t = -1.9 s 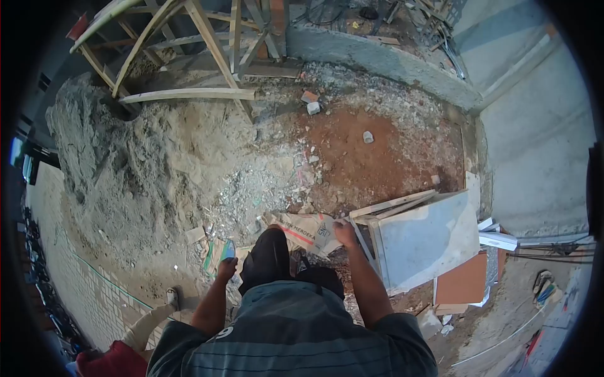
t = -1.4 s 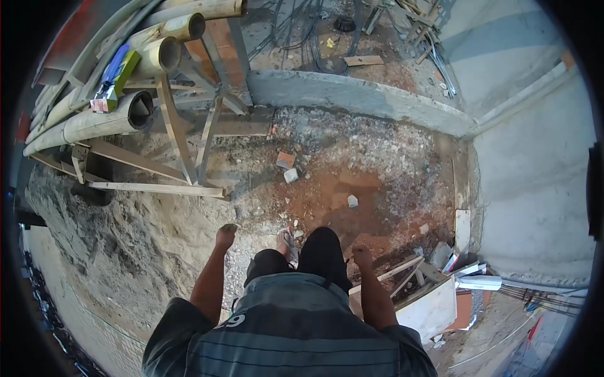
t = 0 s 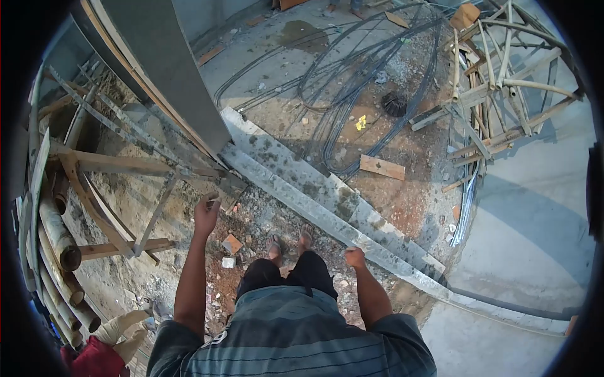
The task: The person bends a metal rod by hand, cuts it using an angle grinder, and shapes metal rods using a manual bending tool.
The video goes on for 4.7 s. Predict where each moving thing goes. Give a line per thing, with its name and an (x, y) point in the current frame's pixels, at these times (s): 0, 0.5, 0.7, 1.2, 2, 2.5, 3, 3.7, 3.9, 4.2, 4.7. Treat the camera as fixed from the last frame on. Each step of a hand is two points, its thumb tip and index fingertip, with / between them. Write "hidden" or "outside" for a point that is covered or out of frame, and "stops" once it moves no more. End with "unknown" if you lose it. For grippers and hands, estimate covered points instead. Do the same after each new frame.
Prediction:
long stained white board: (274, 156) (274, 156) (274, 156) (274, 156) (270, 156) (272, 157) (272, 156) (267, 159) (264, 163) (262, 162) (256, 166)
left hand: (218, 202)/(216, 193) (222, 110)/(221, 99) (254, 152)/(248, 142) (279, 175)/(270, 168) (277, 177)/(272, 171) (277, 177)/(273, 173) stops
right hand: (344, 250)/(345, 249) (332, 196)/(332, 194) (331, 186)/(331, 185) (314, 176)/(315, 174) (300, 170)/(303, 172) (301, 172)/(304, 175) (305, 171)/(307, 174) (295, 180)/(294, 181) (292, 185)/(289, 187) (286, 180)/(286, 183) (278, 182)/(283, 188)

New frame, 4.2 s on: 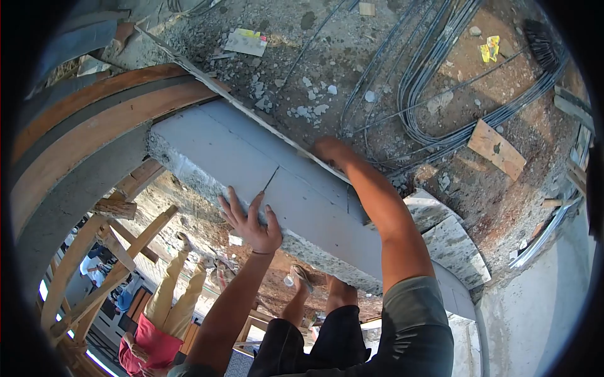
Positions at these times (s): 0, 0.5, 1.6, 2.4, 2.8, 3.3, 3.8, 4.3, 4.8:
long stained white board: (250, 115) (246, 114) (283, 100) (283, 100) (283, 100) (283, 100) hidden hidden hidden
bent metal rod: hidden hidden (306, 189) (323, 330) outside outside outside outside outside
left hand: (266, 208)/(261, 194) (265, 210)/(261, 197) (251, 220)/(237, 199) (303, 343)/(306, 328) outside outside outside outside outside
right hand: (314, 152)/(315, 152) (297, 148)/(313, 152) (317, 180)/(339, 191) (340, 333)/(352, 329) outside outside outside outside outside

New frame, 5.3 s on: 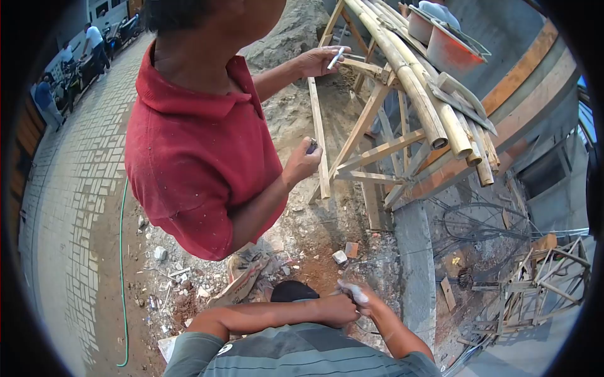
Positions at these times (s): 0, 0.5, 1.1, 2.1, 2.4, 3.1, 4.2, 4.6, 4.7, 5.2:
bent metal rod: hidden hidden (204, 285) hidden hidden (46, 228) hidden hidden hidden hidden
left hand: (344, 321)/(345, 317) (308, 322)/(319, 317) (192, 320)/(198, 317) (82, 205)/(85, 202) (78, 211)/(79, 211) (59, 201)/(61, 201) unknown
right hand: (338, 281)/(335, 290) (320, 275)/(319, 285) (188, 281)/(193, 288) (174, 279)/(183, 287) (127, 248)/(132, 256) (44, 234)/(45, 239) unknown

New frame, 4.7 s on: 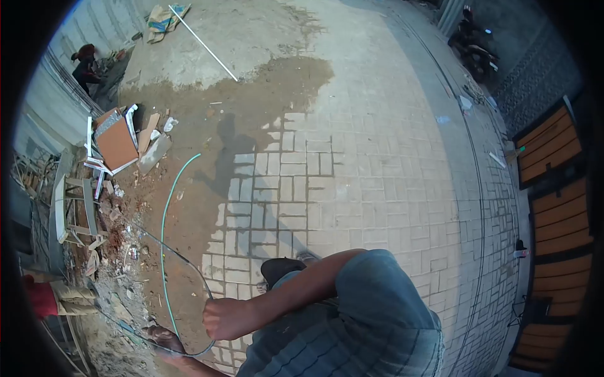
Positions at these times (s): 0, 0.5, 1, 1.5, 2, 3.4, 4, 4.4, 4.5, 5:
bent metal rod: (208, 349) (407, 309) (494, 284) (525, 213) (533, 182) (505, 94) (491, 89) (482, 92) (479, 94) (469, 105)
left hand: (146, 335)/(144, 326) (306, 358)/(327, 359) (448, 339)/(461, 333) (509, 249)/(515, 243) (516, 203)/(521, 199) (498, 104)/(500, 101) (487, 96)/(488, 95) (479, 95)/(479, 95) (477, 97)/(476, 97) (468, 106)/(469, 109)
right hand: (224, 330)/(225, 325) (436, 287)/(433, 287) (513, 271)/(513, 270) (534, 201)/(535, 200) (546, 180)/(544, 172) (509, 89)/(507, 86) (491, 81)/(490, 80) (481, 86)/(481, 86) (479, 88)/(478, 89) (471, 93)/(470, 91)

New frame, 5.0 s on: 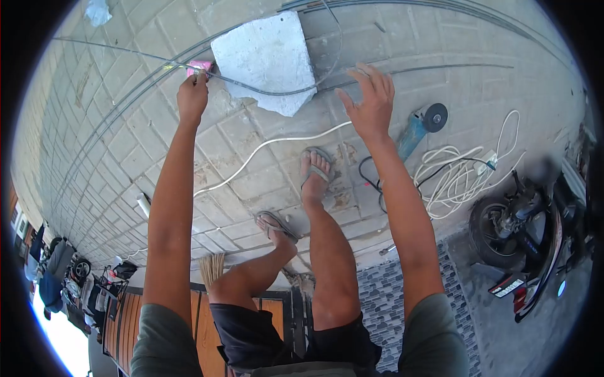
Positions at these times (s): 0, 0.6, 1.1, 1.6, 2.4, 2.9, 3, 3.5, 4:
bent metal rod: (269, 93) (259, 102) (259, 102) (259, 102) (258, 99) (256, 101) stops
teal angle grinder: (418, 131) (415, 124) (367, 131) (395, 124) (370, 96) (371, 92) (370, 91) (370, 87) (371, 84)
left hand: (201, 71)/(204, 85) (351, 169)/(347, 158) (349, 207)/(349, 168) (351, 192)/(356, 169) (266, 104)/(266, 99) stops
right hand: (347, 94)/(355, 83) (399, 133)/(403, 131) (349, 157)/(347, 140) (380, 129)/(376, 118) (348, 122)/(358, 104) (348, 114)/(357, 96) (348, 114)/(357, 95) (346, 113)/(356, 91) (347, 110)/(357, 89)

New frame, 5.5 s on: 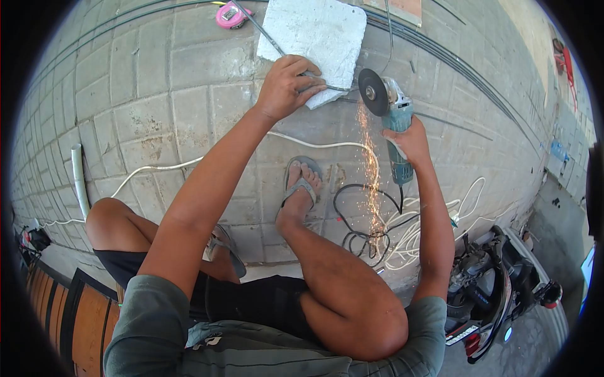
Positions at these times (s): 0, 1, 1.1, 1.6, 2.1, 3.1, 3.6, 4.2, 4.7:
bent metal rod: (310, 78) (309, 78) (309, 78) (307, 78) (294, 71) (283, 57) stops
teal angle grinder: (394, 121) (395, 125) (394, 125) (393, 130) (405, 137) (422, 164) (436, 154) (437, 158) (436, 164)
left hand: (321, 89)/(320, 83) (319, 88)/(321, 82) (319, 88)/(322, 81) (320, 88)/(321, 82) (322, 91)/(325, 81) (398, 214)/(391, 181) (270, 183)/(264, 176) (215, 133)/(213, 124) (269, 30)/(284, 14)
right hand: (384, 132)/(396, 119) (385, 136)/(395, 120) (385, 136)/(395, 121) (384, 140)/(394, 124) (396, 146)/(400, 138) (410, 168)/(413, 165) (421, 148)/(421, 152) (414, 168)/(432, 181) (346, 261)/(348, 259)

